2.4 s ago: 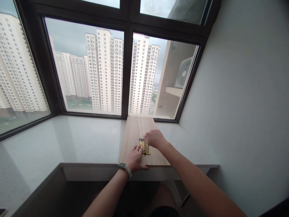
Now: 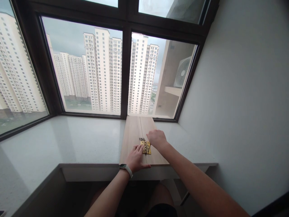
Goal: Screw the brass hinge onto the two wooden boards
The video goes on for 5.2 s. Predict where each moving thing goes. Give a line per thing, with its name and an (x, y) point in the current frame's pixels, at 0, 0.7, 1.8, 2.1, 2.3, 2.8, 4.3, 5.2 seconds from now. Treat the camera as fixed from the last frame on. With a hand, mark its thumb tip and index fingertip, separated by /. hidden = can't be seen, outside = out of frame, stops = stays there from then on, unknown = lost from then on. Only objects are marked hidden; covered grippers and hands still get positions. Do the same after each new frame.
right hand: (147, 135)/(151, 137) (144, 137)/(152, 138) (144, 143)/(149, 140) (142, 135)/(149, 138) (147, 134)/(149, 136) (145, 136)/(149, 138) (144, 141)/(148, 140) (147, 137)/(152, 138)

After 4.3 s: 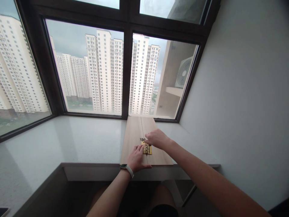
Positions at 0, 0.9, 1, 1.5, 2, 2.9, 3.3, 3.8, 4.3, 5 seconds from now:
right hand: (145, 141)/(149, 140) (148, 137)/(153, 138) (147, 140)/(151, 138) (149, 136)/(153, 139) (149, 139)/(151, 140) (149, 142)/(151, 141) (147, 140)/(152, 138) (150, 141)/(152, 138) (147, 141)/(151, 139) (150, 143)/(152, 140)

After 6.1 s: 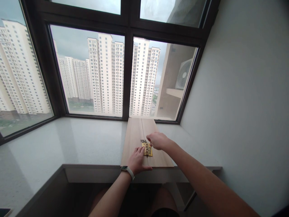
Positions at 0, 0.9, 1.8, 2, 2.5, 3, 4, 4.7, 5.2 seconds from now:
right hand: (151, 146)/(150, 142) (151, 145)/(151, 143) (150, 141)/(152, 141) (151, 144)/(150, 142) (150, 140)/(152, 141) (151, 142)/(151, 142) (150, 141)/(152, 141) (148, 140)/(154, 140) (153, 144)/(151, 142)

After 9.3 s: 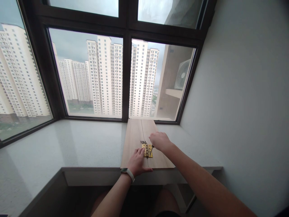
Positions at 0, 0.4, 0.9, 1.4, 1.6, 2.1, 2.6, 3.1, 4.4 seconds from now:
right hand: (150, 138)/(152, 140) (150, 140)/(151, 139) (148, 138)/(153, 140) (151, 140)/(152, 140) (151, 143)/(152, 141) (149, 137)/(154, 139) (149, 142)/(152, 140) (152, 140)/(155, 140) (155, 142)/(153, 140)

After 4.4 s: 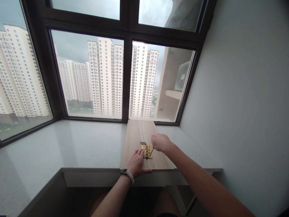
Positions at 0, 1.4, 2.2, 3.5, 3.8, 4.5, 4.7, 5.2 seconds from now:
right hand: (155, 143)/(153, 141) (152, 143)/(152, 139) (152, 140)/(152, 140) (152, 145)/(150, 141) (147, 143)/(150, 140) (152, 143)/(150, 139) (151, 146)/(148, 141) (152, 143)/(152, 141)

